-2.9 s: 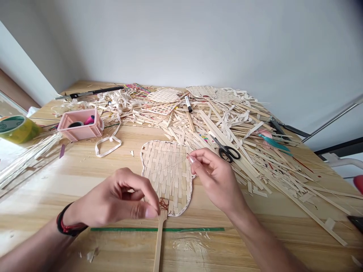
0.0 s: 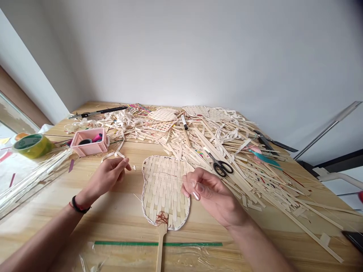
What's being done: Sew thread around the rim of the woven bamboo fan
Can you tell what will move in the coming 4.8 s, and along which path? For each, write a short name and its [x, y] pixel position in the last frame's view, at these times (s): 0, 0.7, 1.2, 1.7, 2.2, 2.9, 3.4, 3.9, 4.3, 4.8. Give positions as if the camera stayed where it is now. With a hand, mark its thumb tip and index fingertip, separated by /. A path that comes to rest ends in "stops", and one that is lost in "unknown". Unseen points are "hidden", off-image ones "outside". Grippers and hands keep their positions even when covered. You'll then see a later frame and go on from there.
thin brown sewing thread with needle: [159, 176] [150, 181] [152, 175] [152, 175] [149, 182] [157, 171] [154, 171] [152, 171] [152, 172] [164, 170]
left hand: [131, 158]/[128, 173] [122, 154]/[114, 165] [126, 156]/[118, 170] [126, 156]/[115, 170] [117, 153]/[104, 168] [133, 166]/[117, 179] [127, 162]/[115, 176] [124, 159]/[116, 174] [125, 158]/[115, 174] [136, 171]/[121, 185]
right hand: [197, 186]/[196, 189] [196, 205]/[196, 211] [209, 208]/[208, 212] [202, 208]/[202, 215] [173, 198]/[177, 207] [180, 175]/[182, 181] [179, 178]/[182, 185] [178, 178]/[180, 184] [181, 177]/[185, 184] [197, 169]/[204, 176]

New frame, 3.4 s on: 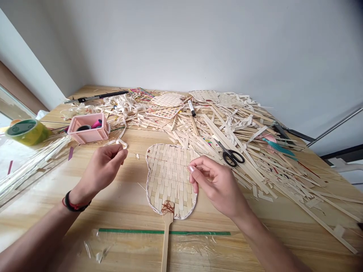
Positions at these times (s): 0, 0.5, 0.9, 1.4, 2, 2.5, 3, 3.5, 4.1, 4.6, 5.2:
thin brown sewing thread with needle: [159, 159] [157, 159] [158, 160] [170, 159] [175, 162] [173, 163] [171, 162] [169, 155] [170, 152] [166, 144] [167, 140]
left hand: [128, 150]/[116, 165] [125, 146]/[117, 163] [127, 146]/[117, 162] [139, 160]/[123, 174] [145, 170]/[128, 186] [144, 168]/[129, 184] [140, 169]/[125, 178] [130, 153]/[117, 167] [129, 151]/[107, 165] [112, 140]/[94, 152] [106, 134]/[93, 151]
right hand: [187, 167]/[190, 174] [186, 167]/[188, 173] [190, 166]/[194, 173] [210, 157]/[217, 166] [211, 152]/[213, 159] [205, 155]/[207, 162] [199, 158]/[199, 161] [207, 153]/[209, 158] [211, 150]/[215, 156] [216, 148]/[222, 153] [221, 144]/[229, 152]

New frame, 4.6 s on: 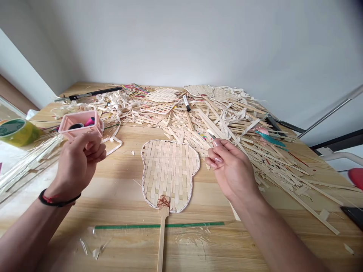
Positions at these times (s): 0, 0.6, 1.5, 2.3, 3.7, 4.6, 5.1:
thin brown sewing thread with needle: [159, 140] [160, 135] [159, 191] [165, 174] [166, 148] [176, 144] [160, 166]
left hand: [104, 138]/[86, 150] [98, 132]/[85, 149] [162, 195]/[166, 215] [146, 172]/[127, 186] [122, 148]/[105, 158] [117, 140]/[105, 157] [134, 157]/[131, 176]
right hand: [208, 142]/[215, 146] [213, 138]/[221, 145] [179, 173]/[182, 184] [190, 153]/[191, 161] [224, 135]/[229, 139] [251, 122]/[255, 132] [188, 152]/[188, 158]

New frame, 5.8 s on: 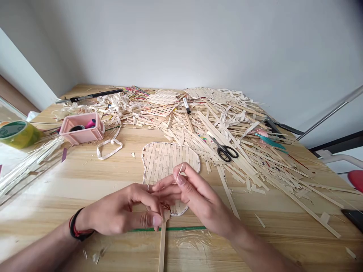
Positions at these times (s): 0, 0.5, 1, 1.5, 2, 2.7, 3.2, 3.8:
thin brown sewing thread with needle: [167, 190] [166, 179] [174, 156] [178, 154] [178, 151] [159, 139] [162, 139] [163, 139]
left hand: [167, 224]/[158, 239] [148, 184]/[126, 196] [128, 158]/[112, 175] [127, 157]/[112, 175] [113, 145]/[98, 162] [76, 130]/[59, 145] [77, 126]/[62, 143] [75, 125]/[63, 140]
right hand: [176, 173]/[173, 183] [200, 153]/[198, 158] [228, 134]/[237, 142] [250, 129]/[261, 134] [266, 133]/[268, 131] [269, 132]/[272, 132] [271, 134]/[278, 136] [277, 133]/[284, 135]

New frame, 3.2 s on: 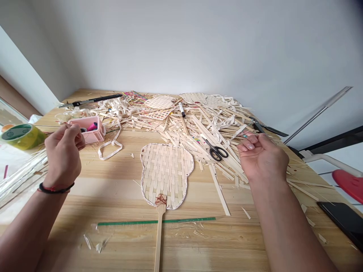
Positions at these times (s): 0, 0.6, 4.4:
thin brown sewing thread with needle: [159, 140] [160, 140] [197, 232]
left hand: [84, 129]/[70, 143] [81, 128]/[71, 141] [74, 150]/[73, 156]

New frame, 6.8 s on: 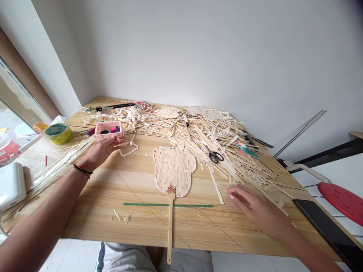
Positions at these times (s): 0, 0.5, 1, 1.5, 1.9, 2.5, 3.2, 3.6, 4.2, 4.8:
thin brown sewing thread with needle: [133, 193] [134, 192] [130, 191] [132, 192] [131, 191] [131, 192] [131, 193] [129, 188] [128, 187] [131, 190]
black-handled scissors: [213, 155] [213, 155] [211, 153] [179, 147] [147, 142] [144, 138] [141, 141] [158, 141] [169, 142] [168, 142]
left hand: [120, 136]/[122, 141] [121, 138]/[120, 143] [133, 148]/[130, 159] [136, 157]/[132, 166] [136, 159]/[131, 166] [136, 161]/[131, 169] [135, 162]/[130, 169] [133, 152]/[131, 161] [124, 140]/[125, 149] [112, 130]/[115, 136]
right hand: [231, 194]/[233, 201] [220, 166]/[220, 170] [214, 156]/[215, 152] [173, 149]/[174, 143] [139, 147]/[140, 140] [140, 143]/[138, 138] [138, 146]/[134, 140] [154, 144]/[153, 141] [172, 145]/[174, 147] [185, 202]/[188, 210]

